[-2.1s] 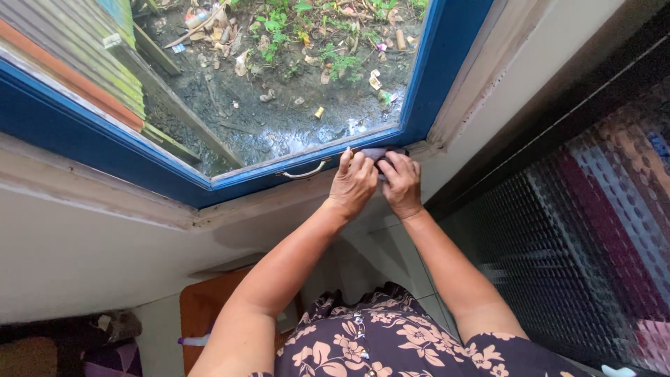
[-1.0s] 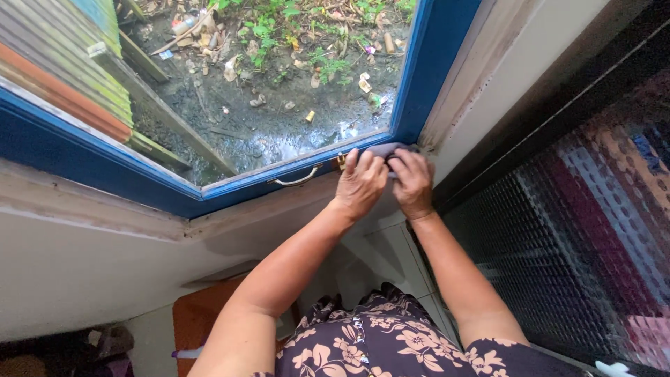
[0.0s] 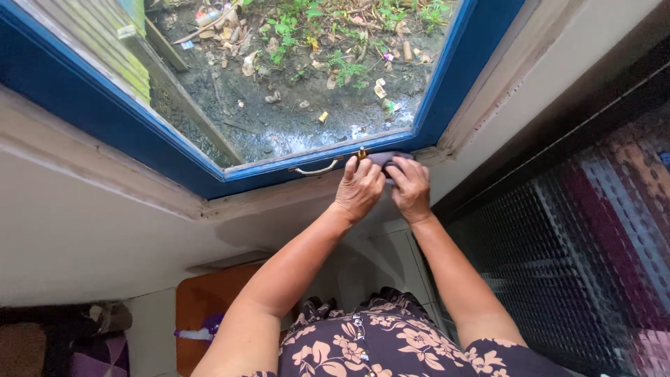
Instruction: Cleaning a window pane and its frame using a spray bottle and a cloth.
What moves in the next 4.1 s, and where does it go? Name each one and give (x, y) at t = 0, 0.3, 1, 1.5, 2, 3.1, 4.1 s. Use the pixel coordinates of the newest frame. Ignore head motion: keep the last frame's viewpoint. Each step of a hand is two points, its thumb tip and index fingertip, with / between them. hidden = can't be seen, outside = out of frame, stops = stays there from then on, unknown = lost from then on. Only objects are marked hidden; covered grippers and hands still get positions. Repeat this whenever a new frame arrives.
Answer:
gray-purple cleaning cloth: (386, 160) (409, 153) (343, 205) (226, 218) (227, 213) (220, 217) (316, 194)
left hand: (379, 179)/(378, 178) (401, 169)/(399, 167) (331, 223)/(332, 220) (222, 238)/(222, 232) (230, 227)/(229, 224) (222, 235)/(223, 229) (310, 212)/(310, 210)
right hand: (396, 179)/(391, 166) (416, 170)/(414, 157) (358, 220)/(347, 209) (250, 233)/(229, 226) (247, 226)/(233, 216) (243, 232)/(227, 222) (330, 211)/(321, 199)

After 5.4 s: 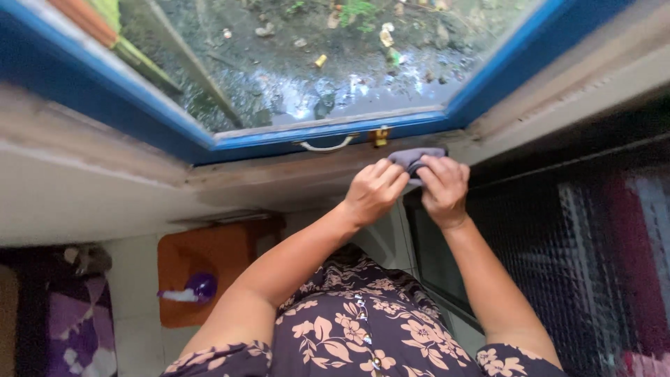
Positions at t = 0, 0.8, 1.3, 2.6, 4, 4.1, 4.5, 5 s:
gray-purple cleaning cloth: (414, 161) (203, 188) (261, 176) (202, 184) (414, 148) (420, 148) (396, 165) (217, 173)
left hand: (397, 186)/(400, 178) (198, 206)/(197, 201) (253, 194)/(252, 188) (200, 203)/(198, 196) (399, 170)/(398, 168) (405, 171)/(405, 166) (376, 187)/(380, 181) (215, 198)/(212, 190)
right hand: (425, 176)/(419, 168) (226, 211)/(208, 201) (279, 200)/(265, 189) (229, 205)/(211, 196) (419, 166)/(413, 156) (425, 165)/(419, 155) (410, 181)/(400, 173) (248, 189)/(226, 179)

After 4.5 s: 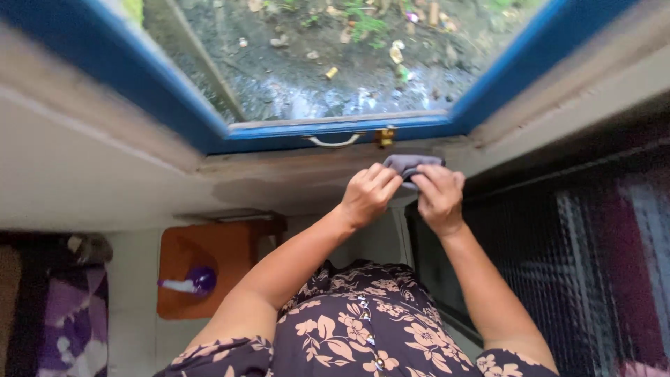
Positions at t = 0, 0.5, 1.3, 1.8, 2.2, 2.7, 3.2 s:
gray-purple cleaning cloth: (410, 168) (239, 169) (271, 153) (234, 159) (303, 154) (352, 154) (461, 156)
left hand: (391, 188)/(395, 182) (236, 193)/(234, 184) (268, 172)/(269, 169) (235, 177)/(234, 173) (299, 170)/(300, 166) (344, 169)/(345, 165) (442, 182)/(447, 172)
right hand: (423, 183)/(414, 175) (268, 185)/(248, 174) (285, 168)/(274, 159) (254, 176)/(240, 165) (321, 172)/(311, 159) (366, 167)/(358, 156) (467, 176)/(463, 166)

